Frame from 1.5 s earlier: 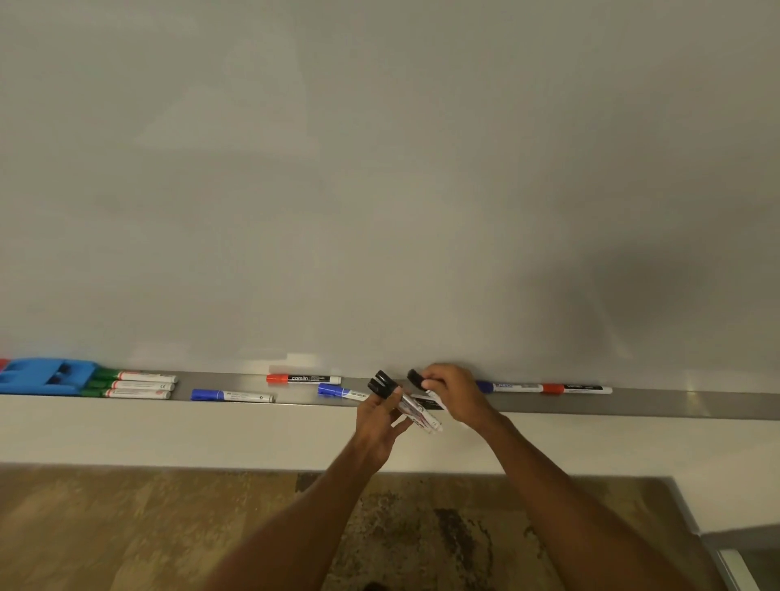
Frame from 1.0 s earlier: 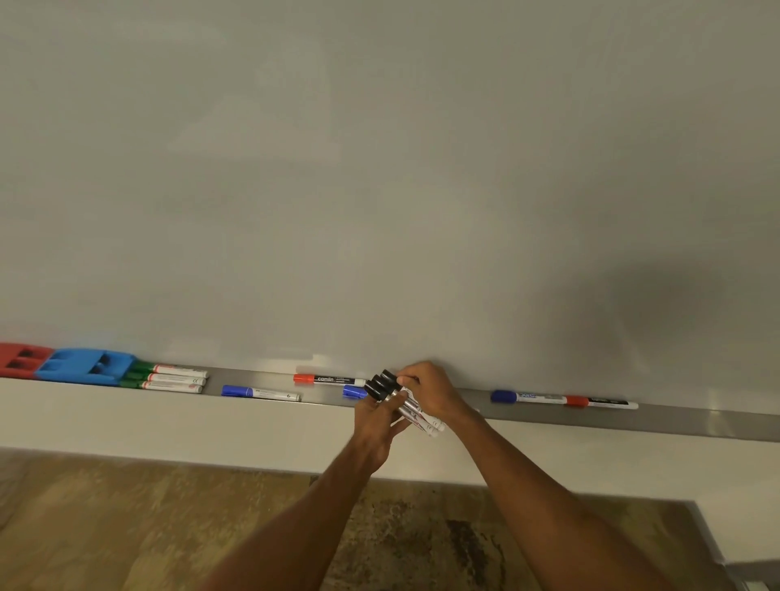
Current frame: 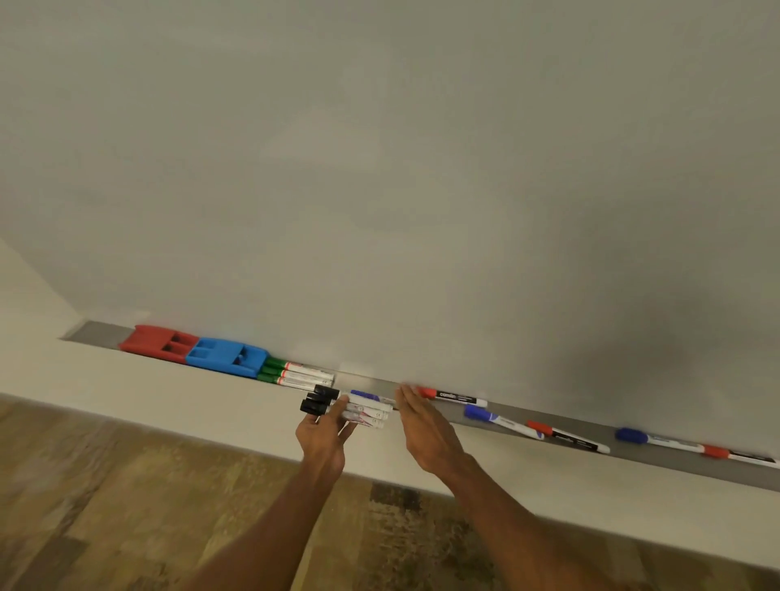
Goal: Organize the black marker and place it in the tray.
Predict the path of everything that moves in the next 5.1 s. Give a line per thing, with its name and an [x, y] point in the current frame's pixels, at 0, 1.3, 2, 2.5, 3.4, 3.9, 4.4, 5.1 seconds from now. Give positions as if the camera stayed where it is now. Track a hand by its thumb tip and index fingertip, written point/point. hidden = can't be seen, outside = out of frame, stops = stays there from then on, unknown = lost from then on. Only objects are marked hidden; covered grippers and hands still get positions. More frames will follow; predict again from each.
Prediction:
bunch of black-capped markers: [346, 407] [377, 403] [374, 391] [384, 391] [384, 391] [379, 390] [378, 391] [373, 389]
blue-capped marker: [383, 400] [488, 424] stops
left hand: [345, 401]/[338, 399] [378, 399]/[370, 396] [368, 381]/[356, 375] [336, 382]/[345, 364] [334, 385]/[340, 363] [343, 387]/[349, 366] [341, 386]/[348, 370] [343, 389]/[346, 372]
right hand: [407, 423]/[399, 384] [441, 399]/[449, 384] [407, 390]/[405, 385] [410, 389]/[409, 384] [409, 391]/[410, 390] [406, 389]/[411, 386] [398, 399]/[404, 387] [396, 396]/[402, 378]

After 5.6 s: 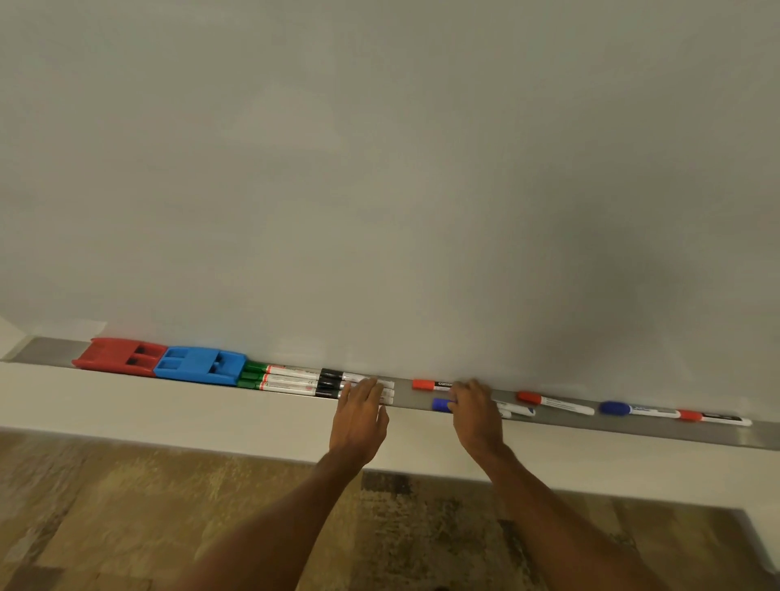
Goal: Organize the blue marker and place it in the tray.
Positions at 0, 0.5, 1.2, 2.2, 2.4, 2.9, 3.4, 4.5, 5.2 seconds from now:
blue-capped marker: [470, 408] [465, 409] [458, 397] [436, 408] [441, 408] [467, 406] [490, 407] [508, 412] [456, 410]
blue-capped marker: [505, 407] [505, 407] [505, 407] [483, 403] [476, 396] [472, 400] [489, 397] [509, 405] [458, 401]
blue-capped marker: [640, 411] [640, 411] [640, 411] [640, 411] [640, 411] [640, 411] [644, 411] [586, 403] [469, 392]
left hand: [387, 404]/[385, 379] [429, 410]/[422, 382] [448, 393]/[436, 385] [444, 398]/[441, 395] [454, 400]/[448, 394] [484, 404]/[479, 396] [507, 401]/[503, 396] [524, 406]/[523, 399] [473, 403]/[468, 394]
right hand: [455, 401]/[455, 390] [477, 409]/[474, 402] [470, 398]/[467, 395] [506, 403]/[500, 393] [499, 400]/[492, 393] [498, 404]/[486, 399] [614, 414]/[606, 410] [603, 415]/[604, 400] [474, 396]/[477, 403]

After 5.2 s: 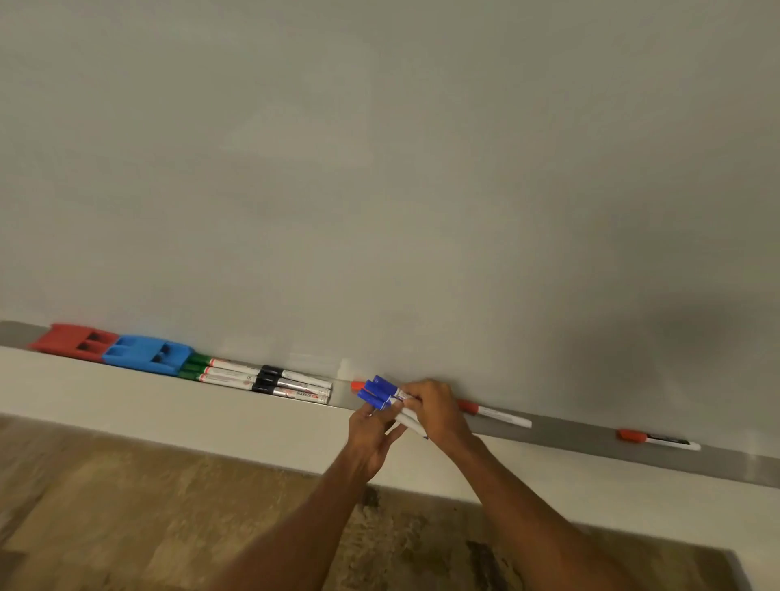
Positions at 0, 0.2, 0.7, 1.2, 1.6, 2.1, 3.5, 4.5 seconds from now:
blue-capped marker: [392, 414] [368, 411] [315, 408] [314, 405] [339, 406] [347, 403] [369, 406] [372, 408]
blue-capped marker: [397, 406] [372, 403] [317, 400] [316, 397] [341, 397] [348, 394] [372, 397] [372, 398]
blue-capped marker: [405, 396] [377, 394] [318, 388] [321, 387] [348, 389] [353, 384] [377, 389] [372, 391]
red-capped marker with black label: [361, 386] [369, 388] [389, 391] [423, 398] [450, 403] stops
left hand: [399, 405]/[397, 397] [373, 402]/[370, 395] [318, 395]/[316, 390] [317, 394]/[313, 389] [343, 395]/[338, 390] [349, 393]/[344, 388] [347, 393]/[355, 382] [348, 397]/[351, 380]
right hand: [400, 398]/[403, 406] [373, 397]/[375, 406] [346, 389]/[343, 376] [419, 420]/[404, 390] [412, 405]/[415, 388] [384, 397]/[385, 389] [408, 399]/[411, 397] [405, 404]/[402, 396]

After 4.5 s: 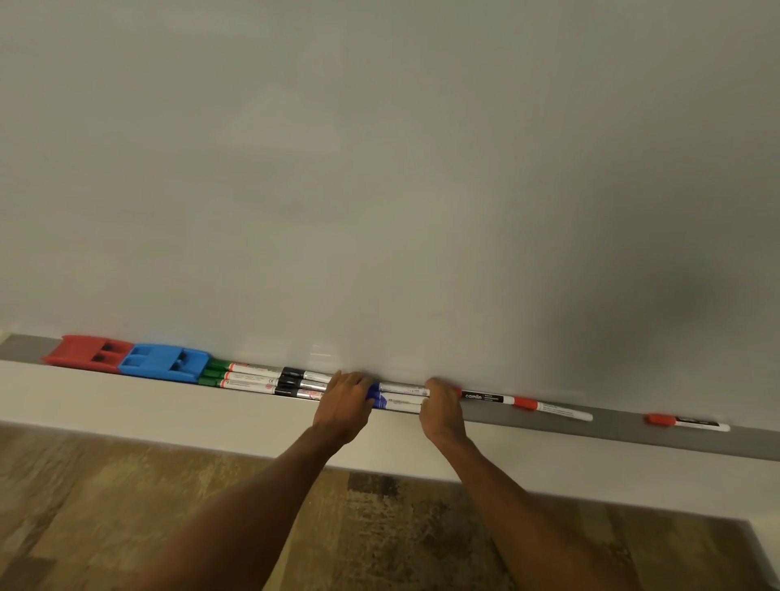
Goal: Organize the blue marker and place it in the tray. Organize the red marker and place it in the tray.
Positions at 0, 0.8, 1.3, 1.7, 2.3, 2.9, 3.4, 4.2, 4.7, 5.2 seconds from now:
blue-capped marker: [397, 406] [389, 405] [381, 404] stops
red-capped marker with black label: [479, 396] [476, 396] [483, 402] [475, 395] [486, 407] [506, 416] [548, 414] [555, 418] [539, 418] [503, 416]
red-capped marker: [553, 409] [553, 409] [553, 409] [553, 409] [546, 409] [516, 403] [547, 406] [552, 411] [537, 411] [501, 406]
red-capped marker with black label: [687, 423] [687, 423] [687, 423] [687, 423] [687, 423] [687, 423] [687, 423] [670, 437] [573, 408] [504, 397]
left hand: [374, 396]/[375, 379] [431, 415]/[421, 388] [456, 409]/[444, 386] [473, 391]/[470, 389] [477, 395]/[487, 395] [510, 409]/[510, 402] [553, 406]/[546, 400] [557, 411]/[553, 405] [539, 409]/[538, 403] [511, 402]/[510, 399]
right hand: [432, 401]/[428, 393] [493, 415]/[487, 399] [507, 423]/[499, 408] [498, 402]/[490, 394] [561, 419]/[554, 412] [542, 407]/[532, 401] [627, 418]/[615, 409] [651, 434]/[656, 423] [577, 408]/[571, 400] [503, 396]/[498, 390]

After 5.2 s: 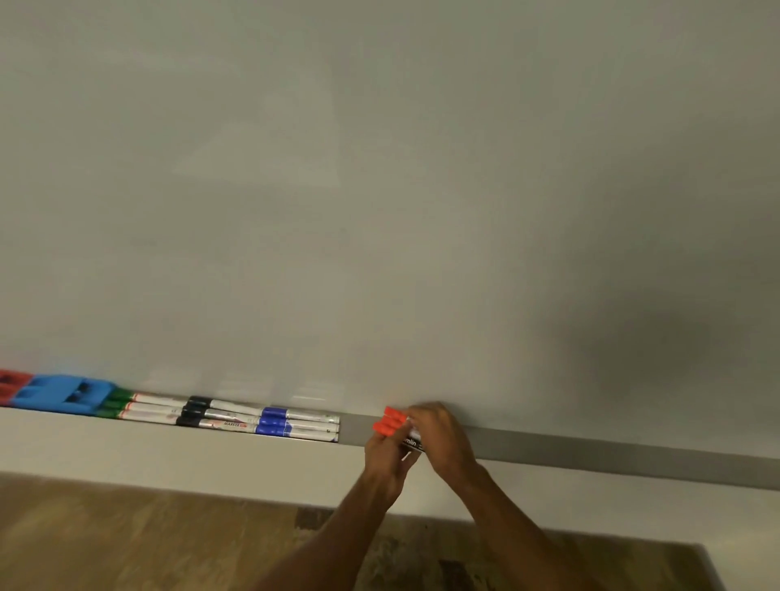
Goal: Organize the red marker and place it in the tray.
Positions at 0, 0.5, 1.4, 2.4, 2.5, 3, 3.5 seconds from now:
red-capped marker with black label: [406, 441] [371, 432] [387, 438] [375, 441] stops
red-capped marker: [411, 431] [374, 424] [391, 429] [379, 432] stops
red-capped marker with black label: [413, 422] [377, 414] [395, 420] [381, 422] stops
left hand: [411, 426]/[411, 424] [368, 418]/[365, 415] [331, 412]/[335, 400] [346, 433]/[353, 413] [346, 430]/[349, 412] [344, 433]/[334, 412] [342, 433]/[333, 412]
right hand: [402, 420]/[401, 414] [395, 411]/[392, 408] [416, 428]/[415, 424] [407, 433]/[413, 423] [404, 435]/[410, 422] [400, 434]/[404, 420] [392, 439]/[405, 422]

